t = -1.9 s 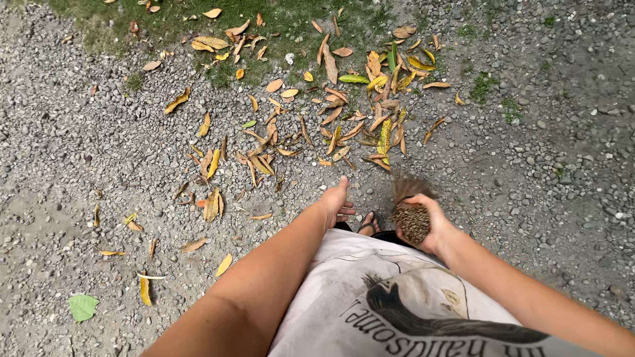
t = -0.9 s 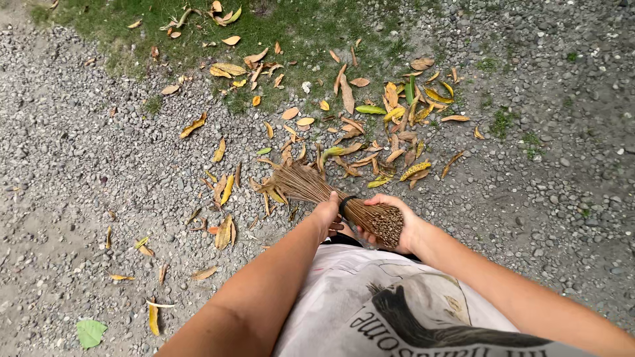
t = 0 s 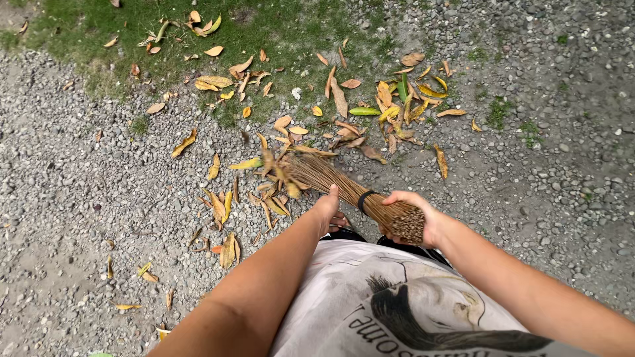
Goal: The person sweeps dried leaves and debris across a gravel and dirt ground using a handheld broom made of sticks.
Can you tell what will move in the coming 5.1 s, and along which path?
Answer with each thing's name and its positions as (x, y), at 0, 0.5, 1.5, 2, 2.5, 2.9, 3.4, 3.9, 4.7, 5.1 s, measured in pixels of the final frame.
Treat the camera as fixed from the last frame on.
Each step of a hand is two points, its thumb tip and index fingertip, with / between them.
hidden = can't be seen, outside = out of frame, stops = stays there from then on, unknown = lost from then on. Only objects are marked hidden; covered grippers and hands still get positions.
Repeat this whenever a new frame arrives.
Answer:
stick hand broom: (357, 196) (485, 201) (586, 157) (479, 143) (471, 96) (411, 76) (418, 96) (468, 82) (451, 94) (394, 102)
loose heap of dried leaves: (298, 159) (290, 154) (290, 154) (342, 136) (312, 126) (301, 113) (295, 118) stops
left hand: (334, 186)/(340, 203) (341, 186)/(344, 200) (438, 155)/(436, 168) (420, 150)/(424, 164) (383, 134)/(386, 148) (365, 111)/(371, 125) (354, 122)/(361, 138) (356, 119)/(361, 134) (357, 131)/(364, 145) (349, 130)/(359, 145)
right hand: (387, 200)/(378, 215) (488, 184)/(479, 188) (587, 139)/(573, 146) (514, 151)/(502, 163) (471, 92)/(467, 103) (439, 76)/(429, 92) (427, 94)/(422, 108) (467, 71)/(459, 82) (448, 81)/(442, 93) (414, 86)/(405, 103)

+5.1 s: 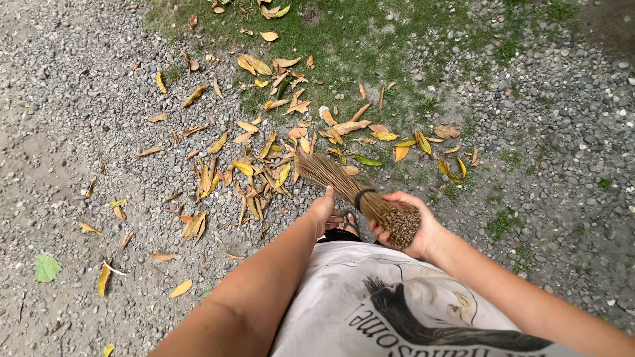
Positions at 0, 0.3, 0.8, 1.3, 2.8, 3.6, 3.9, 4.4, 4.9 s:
stick hand broom: (362, 198) (409, 189) (361, 190) (467, 198) (527, 145) (476, 97) (523, 125) (421, 68) (522, 86)
loose heap of dried leaves: (276, 157) (276, 157) (276, 157) (276, 157) (342, 128) (321, 122) (314, 114) (304, 106) (281, 149)
left hand: (330, 186)/(337, 202) (335, 176)/(339, 190) (327, 172)/(331, 187) (343, 169)/(346, 184) (426, 149)/(425, 167) (410, 128)/(410, 147) (394, 126)/(401, 147) (371, 105)/(376, 125) (388, 111)/(391, 130)
right hand: (387, 193)/(372, 205) (421, 188)/(410, 195) (372, 185)/(360, 193) (469, 190)/(456, 194) (558, 141)/(535, 153) (505, 98)/(485, 113) (525, 105)/(512, 112) (455, 64)/(438, 83) (526, 71)/(510, 77)

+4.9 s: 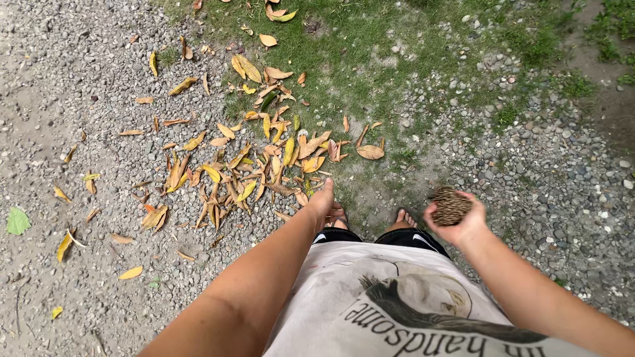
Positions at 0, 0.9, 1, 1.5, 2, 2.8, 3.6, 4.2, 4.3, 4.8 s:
stick hand broom: (449, 206) (477, 168) (448, 155) (442, 107) (305, 43) (269, 14) (282, 1) (314, 7) outside (345, 56)
loose heap of dried leaves: (250, 159) (250, 159) (250, 159) (250, 159) (229, 112) (244, 86) (251, 92) (252, 76) (249, 79) (252, 45)
left hand: (328, 180)/(333, 194) (381, 168)/(387, 181) (377, 168)/(381, 181) (341, 139)/(357, 153) (286, 138)/(302, 148) (306, 124)/(320, 123) (357, 142)/(372, 161) (345, 124)/(357, 138) (344, 125)/(356, 140) (334, 124)/(342, 131)
right hand: (457, 192)/(443, 192) (478, 148)/(467, 157) (454, 141)/(446, 155) (442, 86)/(430, 95) (323, 37)/(316, 51) (277, 22)/(288, 40) (299, 19)/(305, 33) outside/(313, 11) outside/(296, 6) (333, 51)/(348, 56)

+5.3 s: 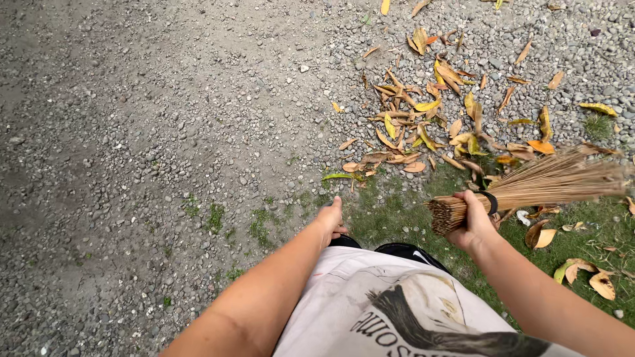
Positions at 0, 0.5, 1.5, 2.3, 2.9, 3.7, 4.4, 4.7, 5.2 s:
stick hand broom: (506, 196) (346, 191) (390, 154) (466, 158) (450, 154) (479, 131) (455, 121) (380, 137) (490, 120)
loose heap of dried leaves: (444, 127) (424, 119) (416, 98) (466, 86) (489, 80) (497, 65) (485, 70) (480, 69) (487, 74)
left hand: (338, 197)/(341, 211) (310, 169)/(314, 183) (292, 152)/(296, 167) (342, 140)/(341, 154) (379, 136)/(378, 151) (382, 130)/(382, 145) (355, 143)/(353, 159) (354, 142)/(354, 158) (358, 140)/(359, 156)
right hand: (457, 192)/(446, 194) (358, 183)/(347, 197) (401, 152)/(390, 160) (480, 155)/(468, 165) (471, 146)/(454, 158) (467, 139)/(459, 147) (443, 120)/(432, 128) (393, 126)/(384, 142) (478, 122)/(471, 129)

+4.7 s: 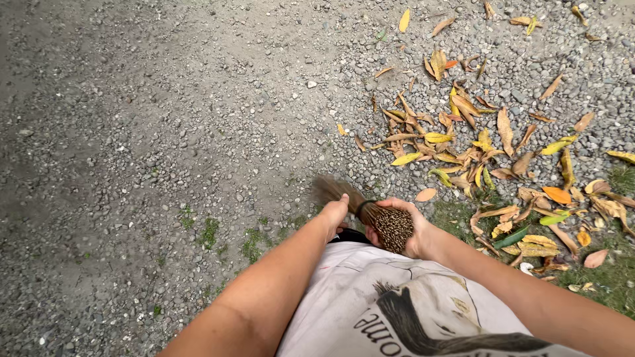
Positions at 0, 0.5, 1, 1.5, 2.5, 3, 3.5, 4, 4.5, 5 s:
stick hand broom: (367, 211) (492, 202) (497, 227) (464, 221) (483, 186) (499, 159) (382, 133) (428, 111) (451, 113) (443, 110)
loose heap of dried leaves: (484, 159) (493, 156) (516, 155) (516, 155) (527, 119) (510, 121) (513, 108) (496, 75) (504, 86) (559, 78)
left hand: (345, 195)/(346, 207) (351, 191)/(352, 204) (388, 180)/(384, 191) (390, 174)/(387, 187) (389, 139)/(386, 154) (367, 132)/(364, 147) (366, 129)/(365, 146) (349, 117)/(347, 134) (337, 112)/(336, 127) (389, 105)/(387, 118)
right hand: (382, 203)/(371, 217) (478, 203)/(471, 207) (513, 224)/(492, 230) (488, 219)/(471, 226) (489, 196)/(473, 203) (514, 157)/(492, 164) (402, 127)/(384, 143) (427, 111)/(416, 119) (471, 111)/(452, 117) (469, 107)/(445, 117)

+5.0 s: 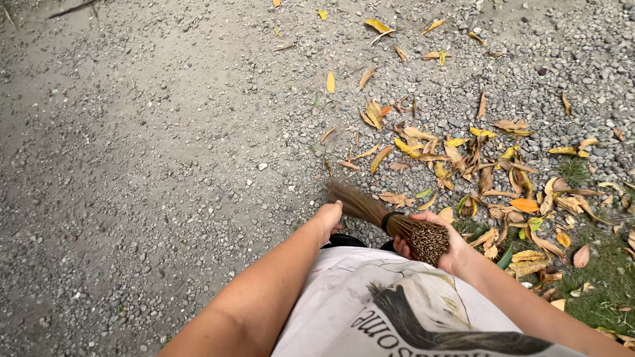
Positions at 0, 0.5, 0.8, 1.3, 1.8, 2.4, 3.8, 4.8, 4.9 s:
stick hand broom: (391, 222) (533, 182) (432, 192) (489, 178) (490, 205) (425, 189) (526, 225) (472, 195) (465, 195)
loose heap of dried leaves: (486, 177) (535, 157) (536, 155) (518, 153) (507, 168) (519, 174) stops
left hand: (339, 202)/(341, 210) (389, 186)/(387, 194) (397, 178)/(399, 189) (378, 180)/(375, 190) (359, 173)/(359, 182) (356, 171)/(356, 180) (429, 200)/(425, 207) (417, 185)/(418, 194) (413, 180)/(412, 190)
right hand: (415, 217)/(396, 226) (529, 185)/(513, 188) (453, 180)/(437, 193) (489, 188)/(475, 193) (505, 202)/(490, 207) (442, 187)/(427, 194) (548, 228)/(531, 241) (496, 190)/(483, 201) (488, 185)/(474, 198)

